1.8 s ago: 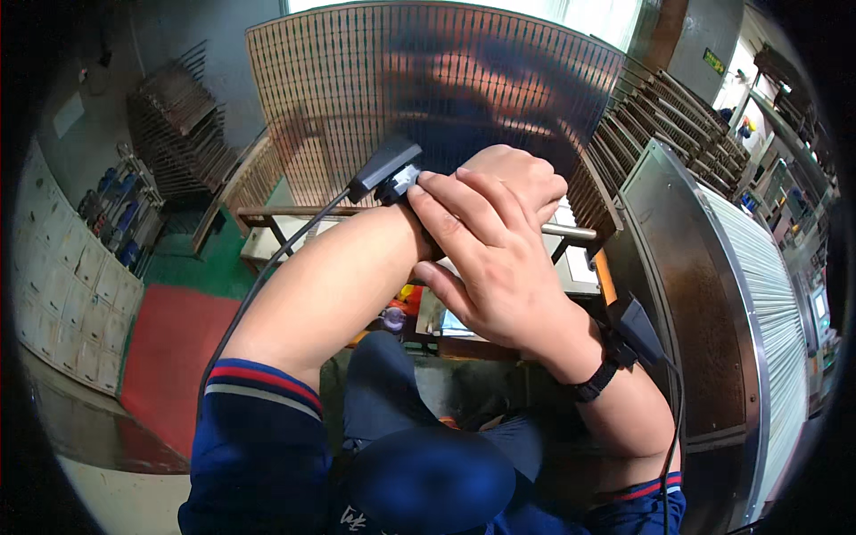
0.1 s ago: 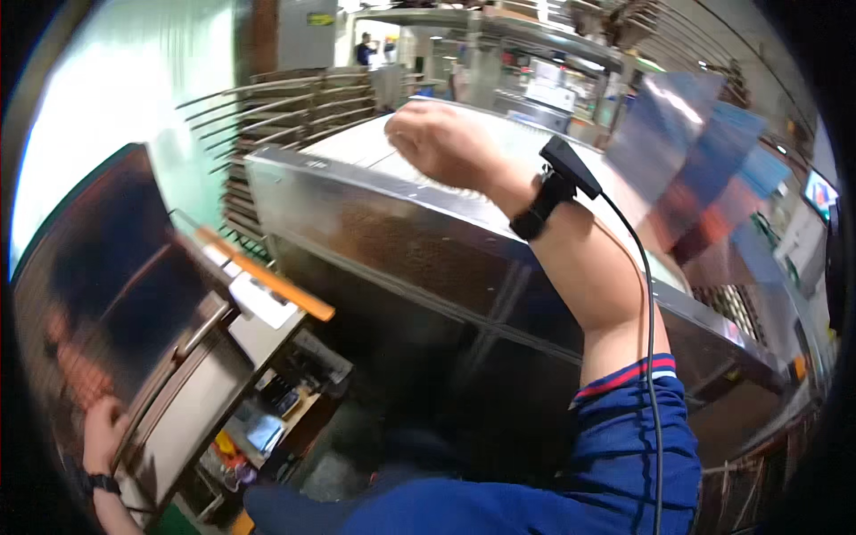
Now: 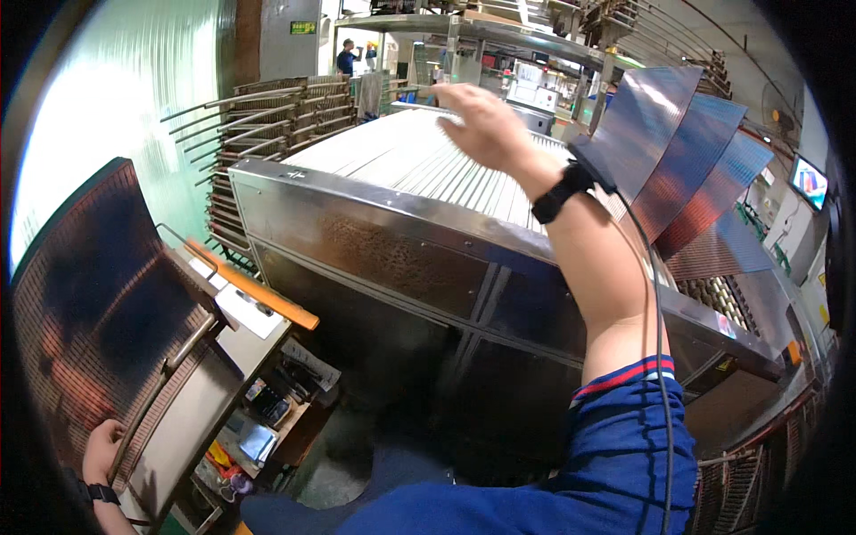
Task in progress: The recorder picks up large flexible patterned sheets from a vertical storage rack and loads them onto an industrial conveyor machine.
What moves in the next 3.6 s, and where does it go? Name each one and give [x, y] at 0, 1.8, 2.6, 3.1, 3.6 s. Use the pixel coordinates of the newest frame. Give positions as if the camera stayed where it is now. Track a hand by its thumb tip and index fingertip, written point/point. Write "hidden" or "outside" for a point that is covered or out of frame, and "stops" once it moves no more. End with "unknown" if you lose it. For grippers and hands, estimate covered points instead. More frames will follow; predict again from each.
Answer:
copper patterned sheet: [642, 131] [44, 341] [49, 341] [88, 318] [93, 319]
right hand: [443, 116]/[437, 92] [266, 20]/[244, 24] [120, 139]/[119, 150] [198, 147]/[199, 151] [537, 72]/[553, 63]

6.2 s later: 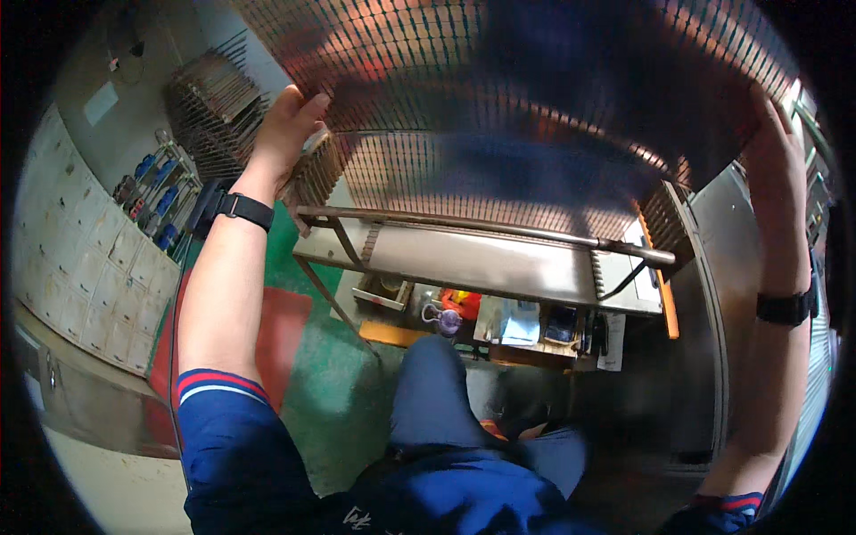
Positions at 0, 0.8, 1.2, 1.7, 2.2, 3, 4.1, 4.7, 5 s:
copper patterned sheet: [522, 67] [518, 96] [525, 80] [525, 99] [599, 126] stops
left hand: [325, 92]/[313, 106] [324, 101]/[327, 91] [322, 108]/[319, 104] [321, 103]/[314, 102] [304, 48]/[296, 35] [491, 188]/[493, 172] [473, 189]/[480, 178] [463, 174]/[469, 171] [463, 171]/[468, 167]
right hand: [760, 100]/[748, 76] [695, 82]/[685, 82] [789, 196]/[791, 205] [805, 311]/[811, 297] [794, 295]/[796, 282] [797, 293]/[797, 286] unknown

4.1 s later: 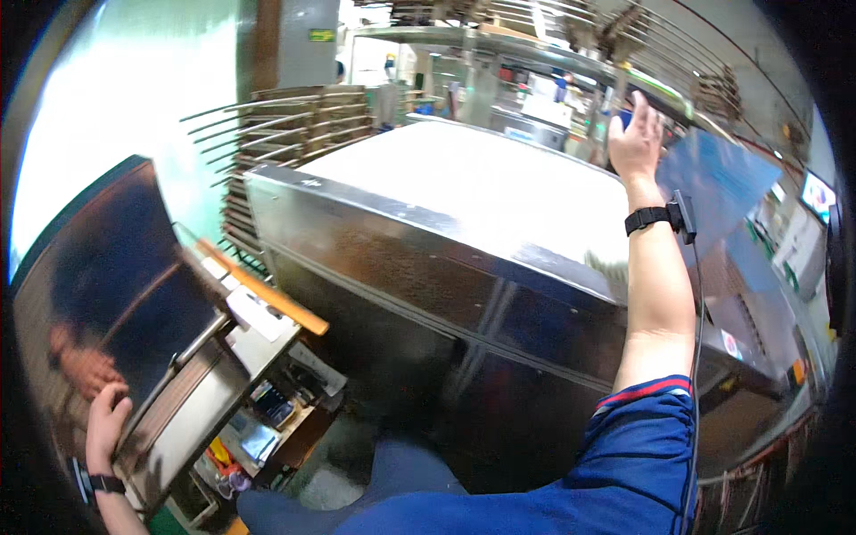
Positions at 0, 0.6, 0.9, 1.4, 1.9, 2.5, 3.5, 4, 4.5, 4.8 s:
copper patterned sheet: [716, 187] [697, 196] [701, 198] [637, 111] [98, 221] [78, 292] [109, 329] [104, 322] stops
left hand: [125, 404]/[122, 391] [119, 396]/[121, 388] [118, 392]/[119, 385] [100, 382]/[97, 367] unknown
right hand: [617, 119]/[633, 94] [720, 200]/[733, 210] [717, 204]/[713, 215] [703, 146]/[693, 138] [416, 36]/[322, 33] [157, 148]/[161, 151] [252, 148]/[262, 157] [478, 126]/[481, 119] [405, 178]/[406, 172] [403, 177]/[405, 172]

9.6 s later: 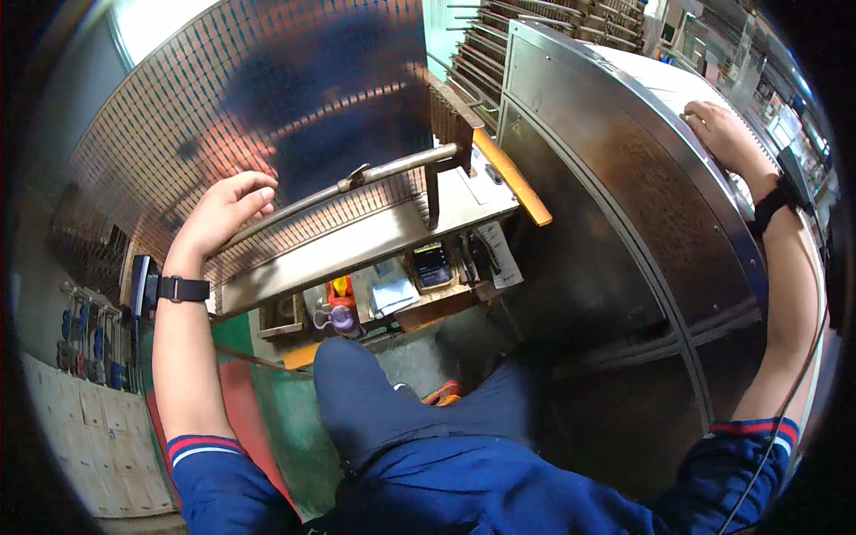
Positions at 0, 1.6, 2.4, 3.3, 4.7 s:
left hand: [269, 194]/[273, 189] [269, 194]/[273, 183] [270, 193]/[275, 183] [263, 200]/[269, 189] [250, 162]/[249, 139]

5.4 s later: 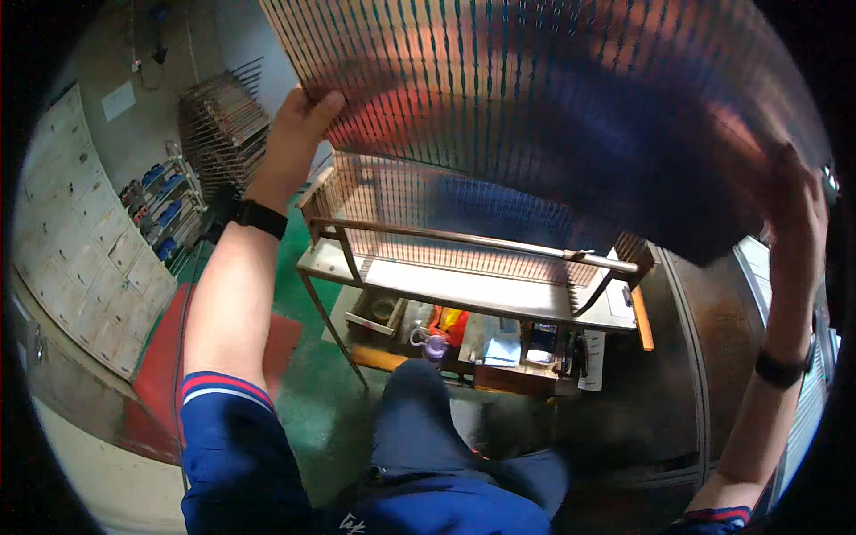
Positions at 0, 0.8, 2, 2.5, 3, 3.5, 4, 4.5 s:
copper patterned sheet: [548, 94] [512, 125] [495, 149] [501, 151] [510, 153] [519, 155] [511, 157] [505, 172]
left hand: [340, 91]/[341, 85] [334, 126]/[341, 124] [305, 65]/[288, 55] unknown
right hand: [794, 176]/[785, 153] [666, 94]/[664, 101] [806, 324]/[815, 312] [775, 312]/[776, 308] [775, 314]/[776, 310] [778, 303]/[780, 273] [571, 249]/[576, 242] [576, 248]/[580, 234]

